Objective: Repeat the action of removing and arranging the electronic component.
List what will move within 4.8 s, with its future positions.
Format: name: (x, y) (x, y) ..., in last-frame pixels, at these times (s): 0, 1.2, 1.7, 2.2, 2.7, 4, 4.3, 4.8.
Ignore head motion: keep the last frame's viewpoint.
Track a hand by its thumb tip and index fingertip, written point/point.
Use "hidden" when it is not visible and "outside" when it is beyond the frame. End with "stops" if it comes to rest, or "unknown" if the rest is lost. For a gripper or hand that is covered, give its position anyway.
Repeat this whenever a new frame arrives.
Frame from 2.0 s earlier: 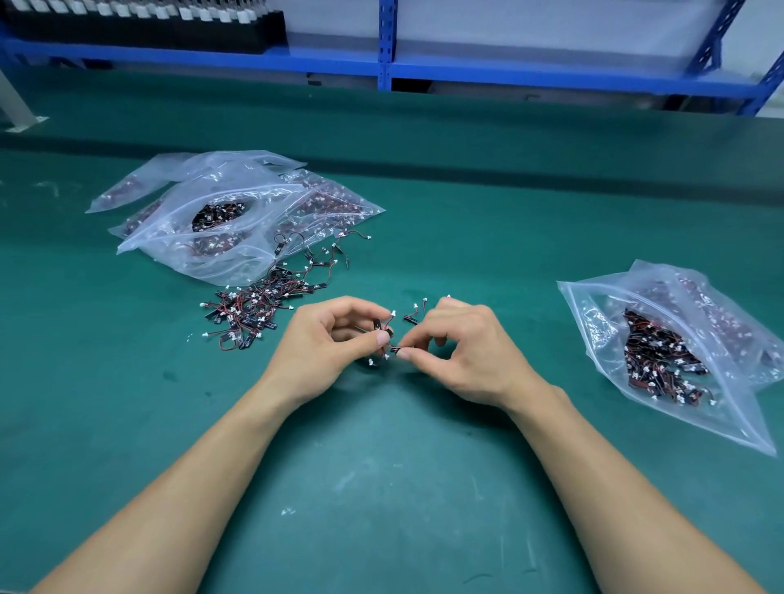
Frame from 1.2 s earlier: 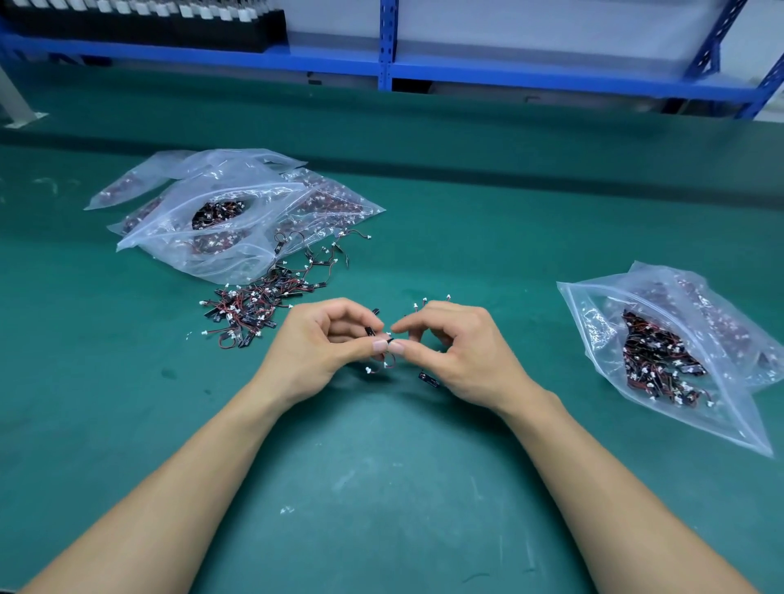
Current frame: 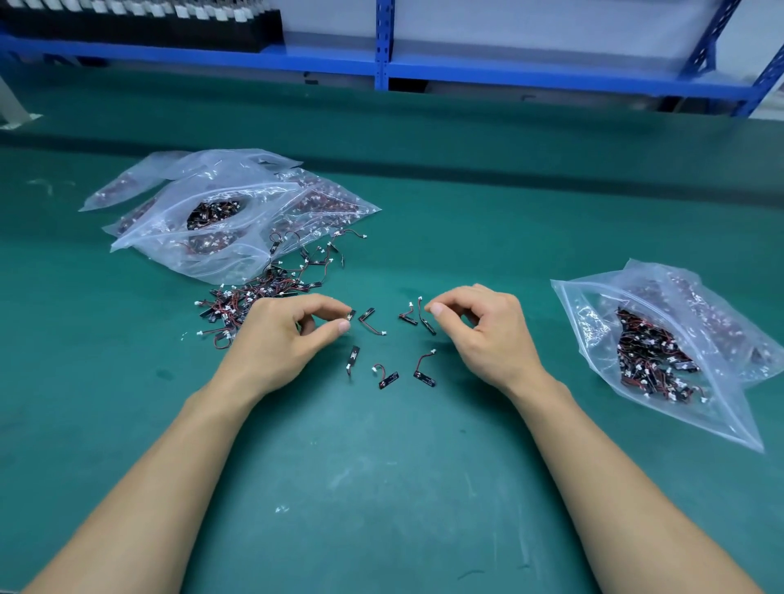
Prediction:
small black circuit board with wire: hidden (349, 222) (478, 373) stops
left hand: (344, 323)/(349, 317) (347, 228)/(350, 218) (476, 365)/(482, 354) (334, 248)/(344, 231) (361, 248)/(363, 232) (330, 277)/(349, 269) (339, 282)/(352, 276) (337, 279)/(351, 274)
right hand: (436, 306)/(430, 317) (462, 282)/(453, 302) (487, 271)/(475, 286) (478, 275)/(466, 291) (478, 277)/(466, 291) (477, 281)/(465, 296) stops

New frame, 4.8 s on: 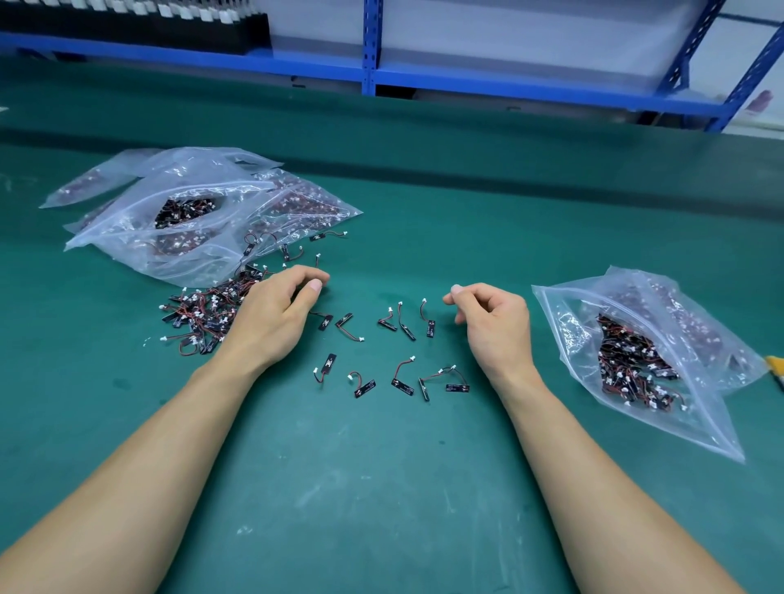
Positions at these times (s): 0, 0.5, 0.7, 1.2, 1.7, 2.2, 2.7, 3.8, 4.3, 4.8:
left hand: (313, 282)/(328, 278) (305, 281)/(323, 276) (302, 285)/(323, 278) (325, 309)/(336, 292) (343, 326)/(349, 315) (344, 312)/(349, 308) (324, 300)/(343, 303) (307, 292)/(330, 282) stops
right hand: (456, 287)/(444, 304) (455, 286)/(444, 305) (455, 287)/(445, 304) (454, 289)/(447, 307) (432, 323)/(437, 326) (344, 399)/(367, 381) (393, 383)/(387, 374) (468, 288)/(463, 306) stops

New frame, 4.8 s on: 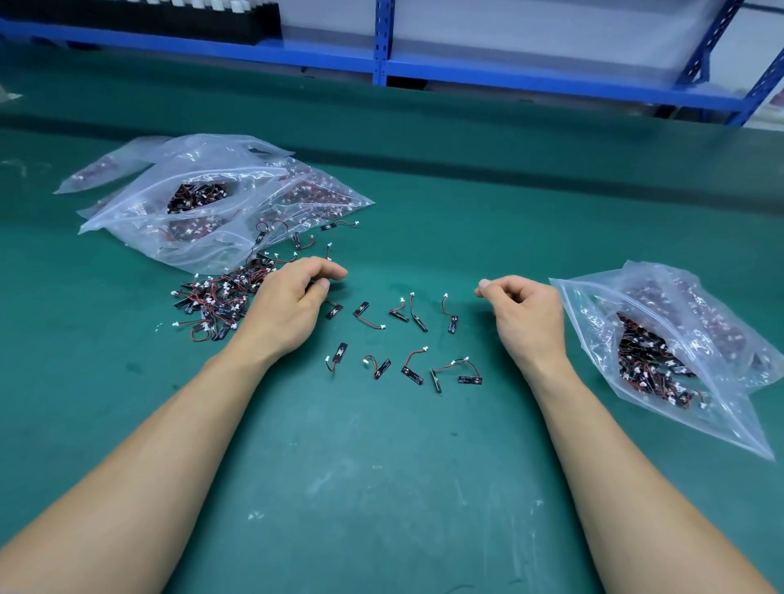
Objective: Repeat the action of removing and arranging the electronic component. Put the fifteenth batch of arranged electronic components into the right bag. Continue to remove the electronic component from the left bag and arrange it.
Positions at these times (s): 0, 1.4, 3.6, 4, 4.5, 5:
left hand: (320, 280)/(343, 274) (448, 348)/(445, 299) (439, 296)/(445, 280) (373, 261)/(335, 231) (447, 340)/(444, 299) (373, 253)/(344, 228)

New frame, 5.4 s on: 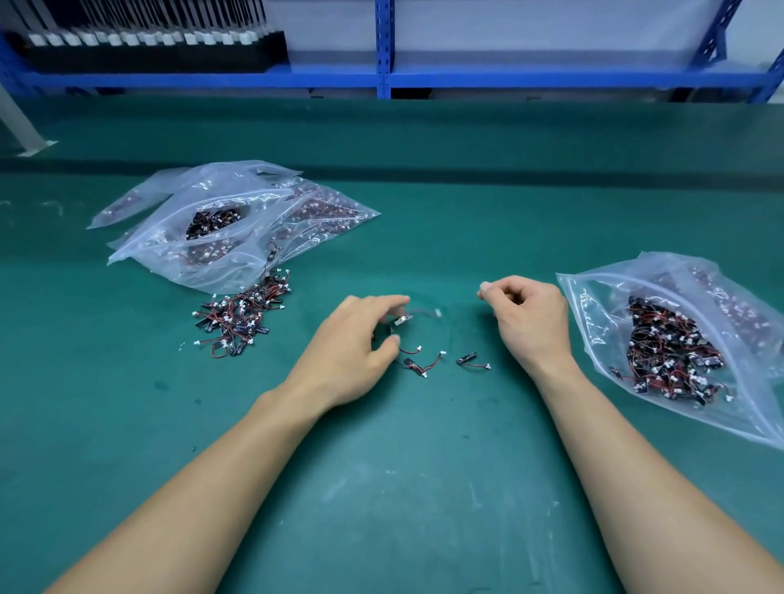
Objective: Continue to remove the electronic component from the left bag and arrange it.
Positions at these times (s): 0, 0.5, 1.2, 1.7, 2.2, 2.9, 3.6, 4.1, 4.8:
small black circuit board with wire: (414, 366) (414, 366) (414, 366) (414, 366) (414, 366) (427, 365) (442, 336) stops
small black circuit board with wire: (393, 352) (393, 352) (393, 352) (393, 352) (393, 352) (389, 366) stops
small black circuit board with wire: (402, 318) (408, 321) (408, 321) (415, 334) stops
small black circuit board with wire: hidden (348, 343) (348, 356) (359, 343) hidden hidden (355, 331) (361, 328) (362, 321)
left hand: (393, 336)/(407, 297) (348, 334)/(363, 300) (344, 309)/(362, 294) (360, 341)/(374, 319) (372, 327)/(375, 322) (391, 364)/(389, 362) (341, 326)/(354, 317) (365, 332)/(363, 332) (361, 325)/(364, 323)
right hand: (485, 285)/(484, 306) (473, 291)/(474, 308) (431, 313)/(431, 315) (436, 320)/(438, 327) (443, 318)/(447, 328) (449, 350)/(450, 356) (470, 325)/(485, 336) (463, 363)/(465, 361) (476, 357)/(480, 365)

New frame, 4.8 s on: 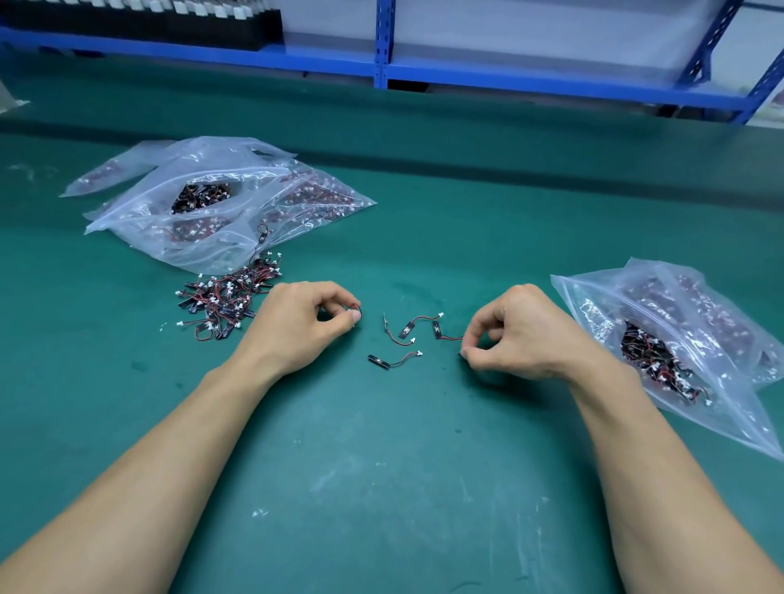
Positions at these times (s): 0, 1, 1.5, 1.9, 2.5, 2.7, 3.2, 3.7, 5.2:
small black circuit board with wire: (464, 354) (480, 335) stops
small black circuit board with wire: (379, 361) (379, 361) (381, 359) (359, 370) stops
bunch of small wired circuit boards: hidden hidden hidden hidden hidden (287, 265) (373, 303) (421, 378) (409, 338)
left hand: (354, 314)/(357, 312) (353, 297)/(356, 293) (399, 355)/(366, 347) (376, 361)/(371, 354) (276, 270)/(295, 262) (280, 253)/(294, 244) (374, 287)/(381, 277) (436, 362)/(444, 354) (411, 318)/(413, 291)
right hand: (471, 352)/(474, 360) (497, 303)/(487, 312) (499, 280)/(505, 315) (490, 284)/(501, 318) (491, 281)/(492, 315) (492, 280)/(494, 316) (492, 279)/(490, 312) (489, 279)/(490, 313) (416, 356)/(428, 357)

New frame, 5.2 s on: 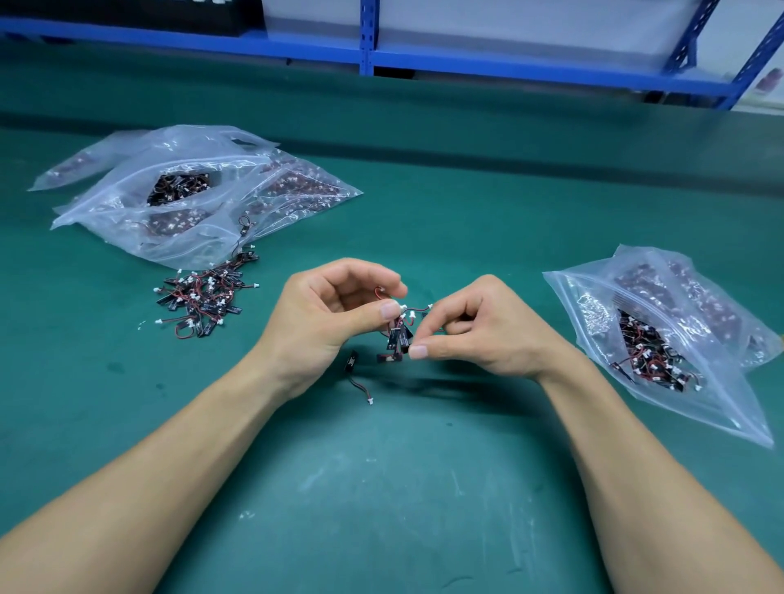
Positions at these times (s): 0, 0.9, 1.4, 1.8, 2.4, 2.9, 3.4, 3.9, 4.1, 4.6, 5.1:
bunch of small wired circuit boards: (397, 331) (364, 297) (354, 292) (381, 308) (358, 284) (385, 312) (369, 317) (355, 315) (317, 286) (267, 283) hidden
small black circuit board with wire: hidden (409, 345) (408, 365) (393, 379) stops
small black circuit board with wire: hidden (360, 325) (352, 319) (380, 337) (463, 376) (459, 398) stops
small black circuit board with wire: hidden hidden hidden hidden hidden (394, 309) (403, 297) (438, 281) (462, 294) (473, 381) (482, 394)
left hand: (399, 310)/(400, 282) (355, 276)/(355, 249) (348, 266)/(347, 245) (372, 286)/(373, 260) (347, 264)/(341, 242) (377, 291)/(375, 265) (380, 291)/(371, 262) (364, 295)/(361, 257) (329, 264)/(315, 230) (253, 267)/(272, 242) (342, 300)/(334, 265)
right hand: (405, 349)/(417, 350) (430, 343)/(446, 356) (407, 351)/(413, 353) (368, 343)/(376, 337) (443, 371)/(464, 377) (408, 306)/(405, 313) (407, 303)/(413, 313) (441, 287)/(449, 298) (466, 298)/(481, 311) (465, 333)/(522, 348) (461, 387)/(486, 359)

